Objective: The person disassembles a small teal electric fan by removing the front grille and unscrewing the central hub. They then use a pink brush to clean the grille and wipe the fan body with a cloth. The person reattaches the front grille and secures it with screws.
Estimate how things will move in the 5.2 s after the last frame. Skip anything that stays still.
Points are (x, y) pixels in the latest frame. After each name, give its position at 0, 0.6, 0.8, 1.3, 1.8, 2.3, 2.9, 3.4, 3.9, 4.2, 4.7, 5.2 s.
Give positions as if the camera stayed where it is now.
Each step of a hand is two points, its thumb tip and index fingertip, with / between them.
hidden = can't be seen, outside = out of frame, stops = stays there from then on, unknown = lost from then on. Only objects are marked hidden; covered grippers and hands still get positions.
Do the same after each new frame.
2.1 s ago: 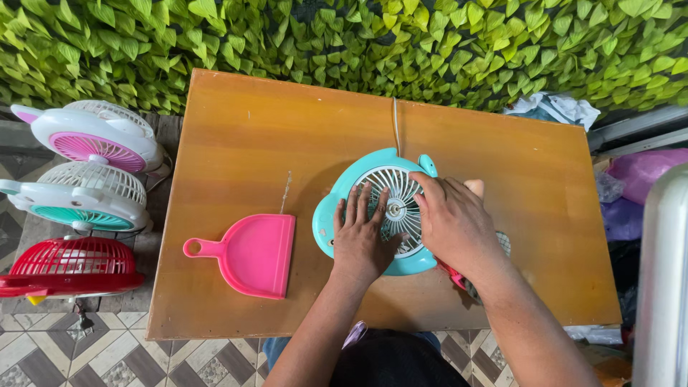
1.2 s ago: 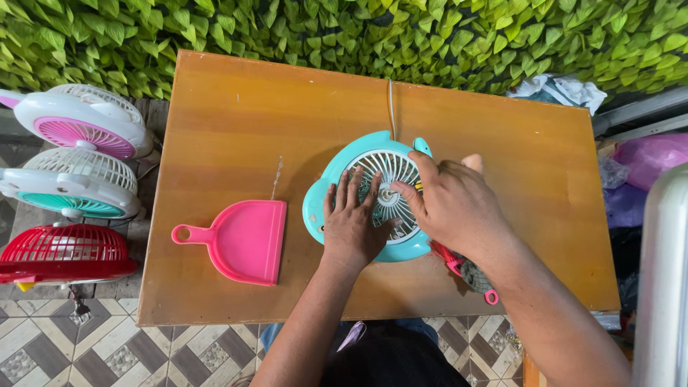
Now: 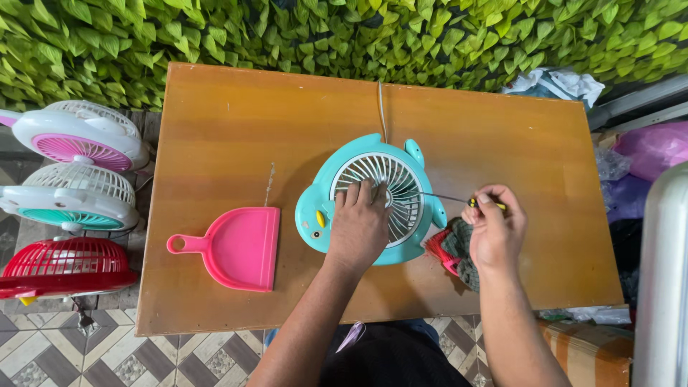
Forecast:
yellow and black screwdriver: (473, 202) (456, 232) (456, 233) (455, 233) (457, 232) (460, 235) (473, 238) (448, 247) (439, 268) (447, 251) (452, 227) (456, 223)
small cream patterned cap: (386, 197) (390, 193) (389, 194) hidden hidden hidden (226, 249) stops
left hand: (388, 210)/(383, 183) (395, 202)/(387, 191) (393, 202)/(388, 189) (307, 226)/(299, 213) (243, 244)/(234, 243) (238, 248)/(220, 235) (309, 268)/(295, 245) (349, 242)/(346, 232) (335, 224)/(328, 215) (335, 224)/(303, 212) (402, 224)/(375, 187) (400, 227)/(377, 186)
right hand: (484, 198)/(483, 196) (467, 227)/(460, 227) (467, 226)/(459, 228) (467, 227)/(459, 228) (466, 226)/(461, 226) (471, 221)/(464, 226) (479, 227)/(475, 218) (440, 228)/(435, 227) (432, 234)/(427, 231) (448, 225)/(434, 225) (439, 219)/(435, 196) (443, 216)/(440, 191)

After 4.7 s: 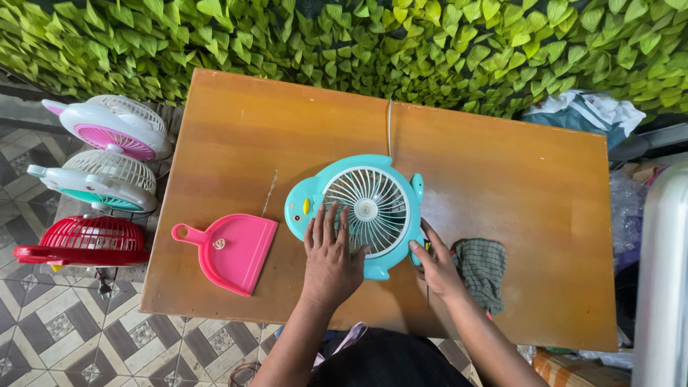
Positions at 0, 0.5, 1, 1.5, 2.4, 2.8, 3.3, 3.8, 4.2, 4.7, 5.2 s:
teal penguin-shaped fan: (359, 215) (362, 218) (352, 214) (400, 193) (393, 199) (347, 201) (355, 209) stops
round white fan grille: (367, 211) (368, 219) (384, 217) (312, 258) (280, 250) (354, 251) (457, 218) (455, 179) (457, 172) (444, 172) (444, 172)
yellow and black screwdriver: (427, 254) (430, 252) (430, 249) (467, 229) hidden hidden (518, 228) (502, 201) (495, 194) (500, 215) (470, 209)
left hand: (367, 247)/(343, 208) (366, 249)/(346, 207) (383, 249)/(363, 204) (315, 289)/(284, 252) (257, 271)/(277, 251) (346, 284)/(322, 236) (419, 261)/(401, 214) (309, 268)/(302, 255) (330, 252)/(325, 243) (375, 227)/(333, 186) (383, 236)/(348, 196)
right hand: (414, 245)/(417, 220) (416, 243)/(420, 217) (414, 240)/(412, 221) (452, 220)/(453, 200) (444, 225)/(444, 205) (401, 232)/(406, 207) (497, 224)/(494, 208) (485, 192)/(489, 185) (482, 186)/(483, 187) (517, 194)/(503, 206) (472, 209)/(463, 210)

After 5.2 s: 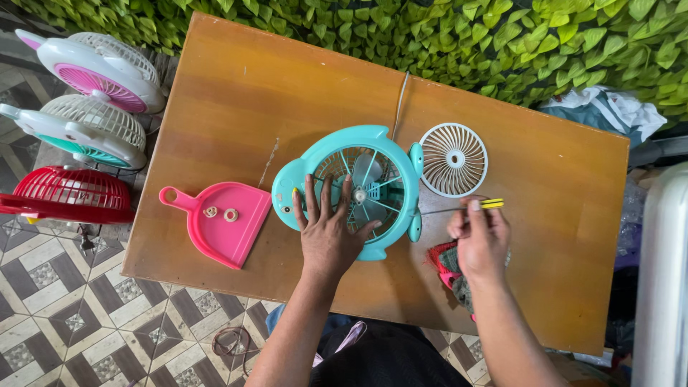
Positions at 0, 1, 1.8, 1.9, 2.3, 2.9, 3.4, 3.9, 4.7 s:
yellow and black screwdriver: (473, 205) (404, 196) (372, 205) (365, 200) hidden hidden hidden hidden (396, 184)
left hand: (379, 223)/(346, 178) (372, 225)/(342, 178) (368, 224)/(340, 180) (367, 223)/(340, 179) (370, 223)/(339, 178) (368, 226)/(340, 180) (367, 223)/(340, 181) (368, 226)/(338, 180) (353, 210)/(346, 193)
right hand: (475, 206)/(465, 205) (395, 197)/(391, 194) (360, 209)/(364, 200) (355, 209)/(369, 199) (353, 205)/(350, 181) (346, 215)/(355, 190) (350, 211)/(349, 189) (356, 213)/(360, 199) (382, 186)/(391, 180)

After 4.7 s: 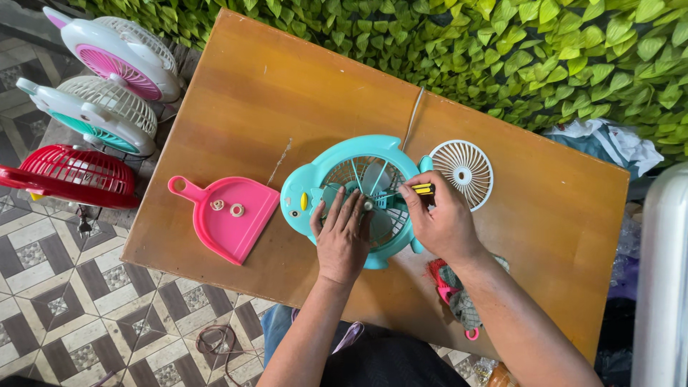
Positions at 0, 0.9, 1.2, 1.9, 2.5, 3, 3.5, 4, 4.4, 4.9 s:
yellow and black screwdriver: (417, 189) (405, 190) (397, 198) hidden hidden hidden hidden (490, 275) (453, 304) (410, 293)
small whitish hub gear: (368, 205) (368, 205) (368, 205) (368, 205) (368, 205) (368, 205) (368, 205) (382, 196) (275, 216) (231, 215)
left hand: (368, 213)/(362, 196) (366, 217)/(365, 201) (368, 216)/(365, 200) (368, 216)/(364, 200) (366, 215)/(362, 199) (367, 216)/(362, 198) (370, 210)/(365, 196) (373, 201)/(368, 189) (270, 219)/(262, 210) (232, 219)/(219, 204)
right hand: (404, 190)/(413, 185) (392, 191)/(404, 186) (385, 201)/(393, 194) (384, 202)/(383, 182) (383, 206)/(381, 190) (380, 205)/(382, 187) (397, 199)/(404, 187) (482, 267)/(479, 262) (443, 302)/(441, 295) (408, 300)/(415, 295)

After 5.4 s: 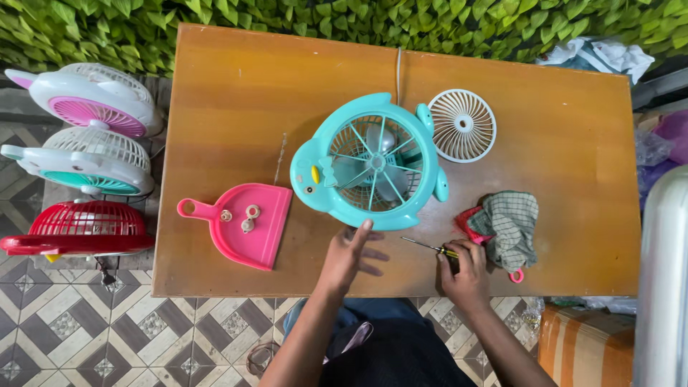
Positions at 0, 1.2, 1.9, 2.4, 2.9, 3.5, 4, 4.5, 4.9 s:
teal penguin-shaped fan: (370, 163) (313, 118) stops
round white fan grille: (461, 125) (461, 125) (461, 125) (461, 125) (445, 141) (426, 206) (429, 215) (437, 212) (436, 207)
yellow and black screwdriver: (435, 248) (446, 246) (446, 246) (446, 246) (437, 231) (542, 221) (544, 232) stops
grey-green checked cloth: (509, 226) (521, 220) (571, 172) (567, 177) stops
pink hand brush: (476, 231) (476, 231) (476, 231) (476, 231) (476, 231) (476, 231) (486, 239) (495, 210) (463, 230)
left hand: (368, 221)/(371, 227) (300, 160)/(306, 180) (429, 189)/(414, 173) (429, 186)/(426, 163) (409, 164)/(390, 146) (385, 220)/(375, 199) (413, 238)/(382, 202) (417, 221)/(412, 205) (415, 218)/(409, 204)
right hand: (439, 256)/(447, 245) (502, 248)/(535, 227) (557, 206)/(594, 191) (488, 281)/(495, 257) (435, 245)/(439, 231) (536, 229)/(546, 224) (503, 278)/(513, 272) (502, 217)/(501, 218) (475, 230)/(473, 224)

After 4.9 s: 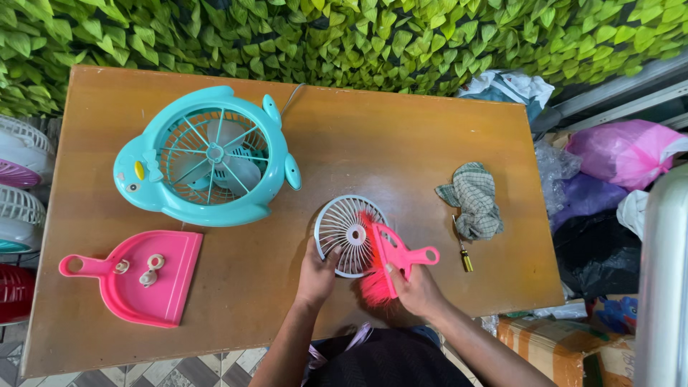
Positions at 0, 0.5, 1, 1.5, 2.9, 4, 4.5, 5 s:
round white fan grille: (353, 235) (353, 233) (349, 226) (348, 225) (355, 247) (349, 249) (344, 243) (346, 241)
pink hand brush: (389, 256) (394, 255) (385, 261) (397, 247) (400, 256) (387, 254) (387, 253) (368, 291)
left hand: (338, 248)/(332, 235) (337, 249)/(331, 241) (332, 247)/(326, 237) (333, 246)/(323, 233) (331, 244)/(334, 252) (326, 242)/(331, 242) (320, 240)/(327, 242) (320, 241)/(327, 243)
right hand: (397, 255)/(396, 249) (399, 255)/(396, 249) (392, 272)/(389, 270) (393, 259)/(389, 264) (404, 258)/(401, 262) (386, 269)/(385, 273) (383, 268)/(385, 268) (376, 288)/(378, 277)

